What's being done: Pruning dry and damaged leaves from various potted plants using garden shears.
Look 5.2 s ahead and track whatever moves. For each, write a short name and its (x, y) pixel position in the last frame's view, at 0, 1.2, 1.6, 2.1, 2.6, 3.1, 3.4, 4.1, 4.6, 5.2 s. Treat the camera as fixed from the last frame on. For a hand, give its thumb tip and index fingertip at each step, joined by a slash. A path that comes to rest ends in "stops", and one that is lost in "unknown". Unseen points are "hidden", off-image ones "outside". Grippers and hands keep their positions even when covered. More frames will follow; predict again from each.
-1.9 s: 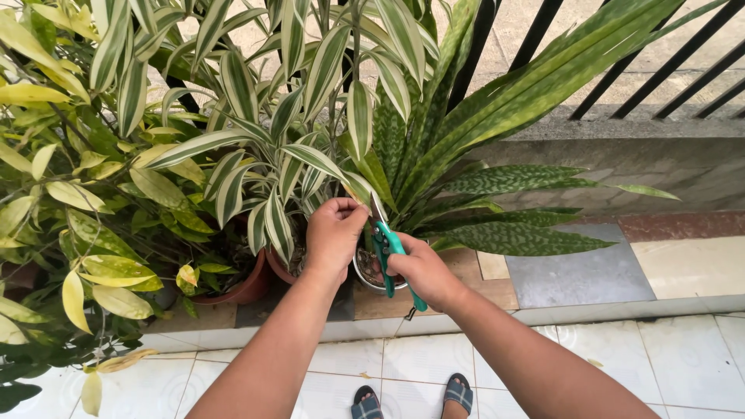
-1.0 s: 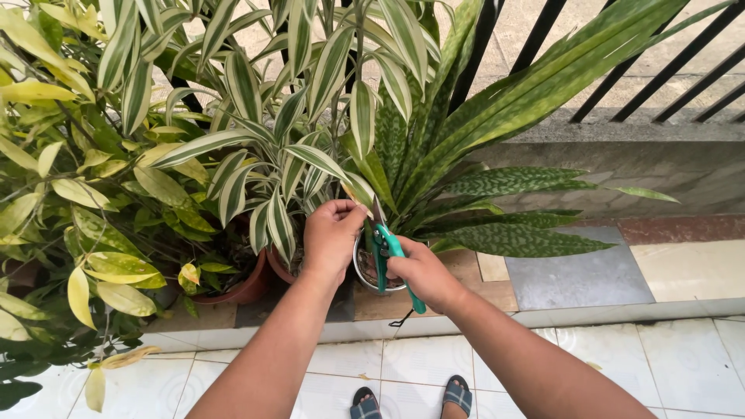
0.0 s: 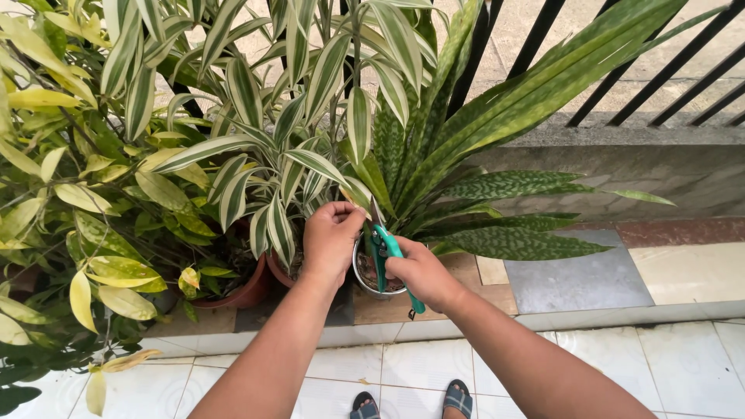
teal-handled garden shears: (383, 239) (384, 240) (384, 242) (383, 246) (384, 241) (383, 241) (381, 240) (385, 241) (412, 233) (416, 241)
long dry brown leaf strip: (350, 200) (351, 201) (350, 202) (352, 202) (353, 201) (351, 201) (349, 203) (350, 210) (371, 208) (374, 212)
left hand: (363, 210)/(360, 209) (361, 211)/(359, 210) (360, 214)/(355, 213) (363, 214)/(358, 209) (366, 215)/(360, 210) (363, 216)/(358, 212) (360, 217)/(354, 212) (358, 221)/(349, 217) (377, 218)/(364, 213) (383, 223)/(370, 218)
right hand: (389, 267)/(374, 255) (392, 270)/(378, 258) (393, 273)/(377, 262) (391, 274)/(378, 267) (393, 269)/(377, 260) (393, 268)/(380, 261) (392, 268)/(379, 259) (404, 267)/(390, 251) (425, 257)/(413, 241) (433, 265)/(423, 251)

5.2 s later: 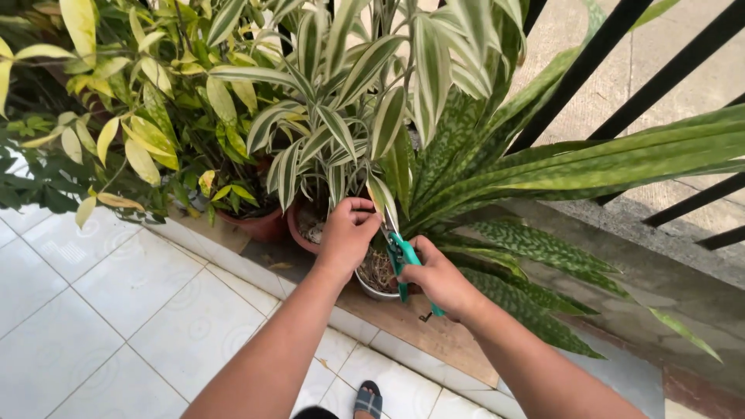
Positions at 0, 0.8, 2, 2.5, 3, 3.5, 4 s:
teal-handled garden shears: (399, 246) (391, 241) (386, 248) (368, 249) (363, 243) (360, 237) (370, 227)
long dry brown leaf strip: (375, 201) (377, 185) (366, 181) (350, 187) (346, 188) (343, 183) (358, 184)
left hand: (380, 216)/(372, 208) (341, 244)/(335, 239) (373, 211)/(367, 203) (355, 209)/(358, 210) (350, 211)/(349, 206) (344, 207)/(339, 193) (355, 205)/(348, 190)
right hand: (402, 274)/(402, 259) (397, 266)/(396, 252) (383, 275)/(387, 263) (364, 270)/(371, 265) (363, 264)/(366, 260) (368, 256)/(365, 250) (371, 248)/(368, 238)

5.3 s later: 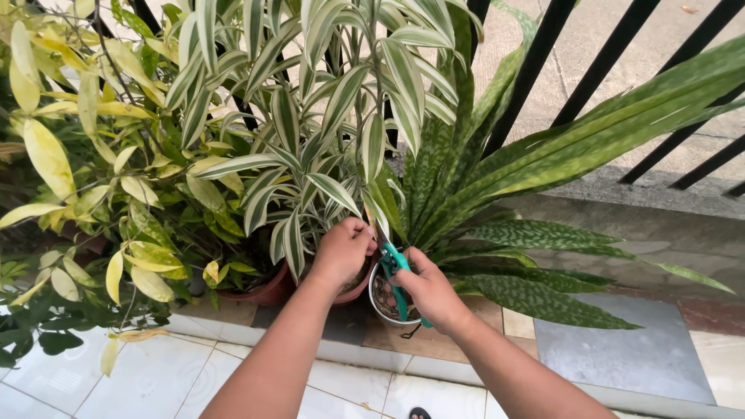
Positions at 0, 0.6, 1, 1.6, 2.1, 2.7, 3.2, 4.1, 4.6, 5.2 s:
teal-handled garden shears: (390, 256) (391, 266) (393, 267) (391, 272) (389, 283) (383, 276) (383, 270) (381, 276) (381, 270) (383, 270)
long dry brown leaf strip: (371, 219) (371, 227) (372, 228) (371, 234) (365, 235) (365, 240) (367, 244) (364, 245) (365, 244) (365, 251)
left hand: (370, 230)/(370, 235) (372, 236)/(374, 242) (373, 242)/(373, 246) (373, 247)/(373, 253) (372, 252)/(375, 255) (368, 260)/(370, 264) (368, 262)/(368, 265) (367, 263)/(369, 267) stops
right hand: (396, 276)/(395, 270) (396, 286)/(394, 277) (397, 288)/(397, 282) (394, 293)/(399, 290) (394, 301)/(394, 295) (388, 293)/(388, 289) (386, 287)/(387, 285) (389, 289)/(385, 287) (387, 281)/(383, 281) (384, 281)/(384, 283)

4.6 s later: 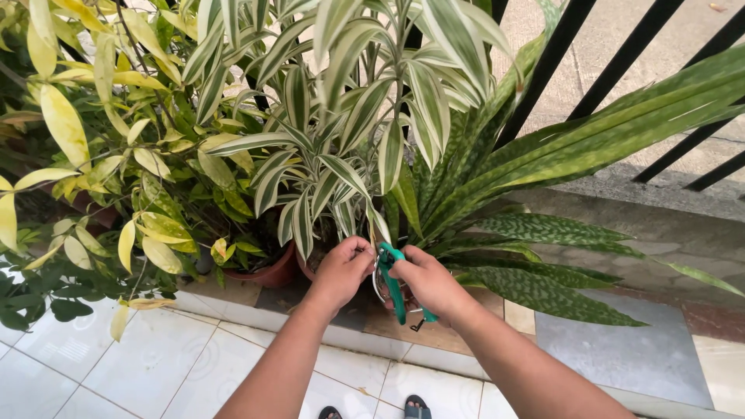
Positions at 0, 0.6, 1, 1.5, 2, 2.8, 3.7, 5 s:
teal-handled garden shears: (389, 257) (390, 258) (386, 256) (383, 260) (378, 260) (374, 267) (365, 242) (363, 239)
long dry brown leaf strip: (372, 232) (373, 238) (367, 232) (363, 246) (355, 250) (347, 250) hidden hidden
left hand: (372, 252)/(374, 255) (372, 254)/(373, 258) (372, 234)/(362, 229) (363, 236)/(358, 229) (353, 233)/(355, 233) (346, 234)/(347, 235) stops
right hand: (394, 268)/(390, 268) (391, 268)/(390, 270) (388, 272)/(395, 270) (385, 272)/(386, 271) (380, 271)/(382, 273) (380, 276)/(380, 277) (378, 244)/(371, 266) (371, 247)/(373, 246)

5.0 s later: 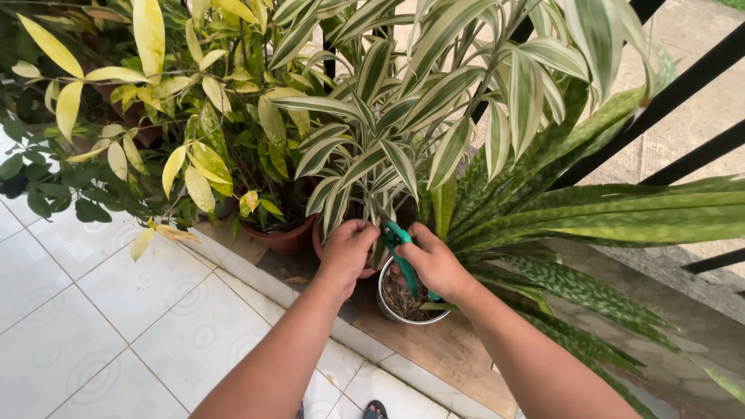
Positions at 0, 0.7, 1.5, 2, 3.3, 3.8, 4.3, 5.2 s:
teal-handled garden shears: (395, 236) (495, 248) outside outside hidden hidden hidden (359, 188)
long dry brown leaf strip: hidden (414, 237) (740, 317) hidden hidden hidden hidden hidden
left hand: (375, 230)/(378, 232) (412, 232)/(412, 230) (729, 312)/(708, 280) (623, 243)/(624, 249) (235, 119)/(298, 135) (345, 57)/(341, 35) (341, 79)/(350, 84) (320, 146)/(327, 147)
right hand: (400, 247)/(402, 247) (494, 277)/(487, 253) outside outside/(724, 323) unknown

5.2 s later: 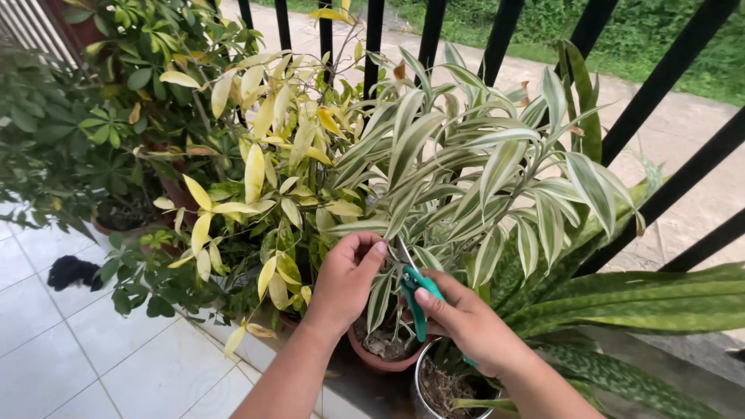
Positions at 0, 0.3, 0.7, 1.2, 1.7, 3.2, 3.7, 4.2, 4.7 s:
teal-handled garden shears: (413, 279) (413, 275) (406, 266) (405, 271) (401, 279) outside outside outside outside
small dry leaf tip: (387, 239) (389, 245) (375, 245) (373, 248) (369, 256) (405, 386) hidden hidden hidden
left hand: (383, 247)/(386, 246) (384, 251)/(385, 253) (377, 255)/(378, 259) (379, 260)/(379, 264) (374, 268)/(375, 271) (393, 391)/(401, 388) (587, 415)/(585, 414) outside (635, 216)/(571, 190)
right hand: (424, 290)/(411, 279) (426, 287)/(411, 272) (426, 277)/(403, 265) (422, 281)/(401, 273) (417, 289)/(401, 282) outside outside outside outside

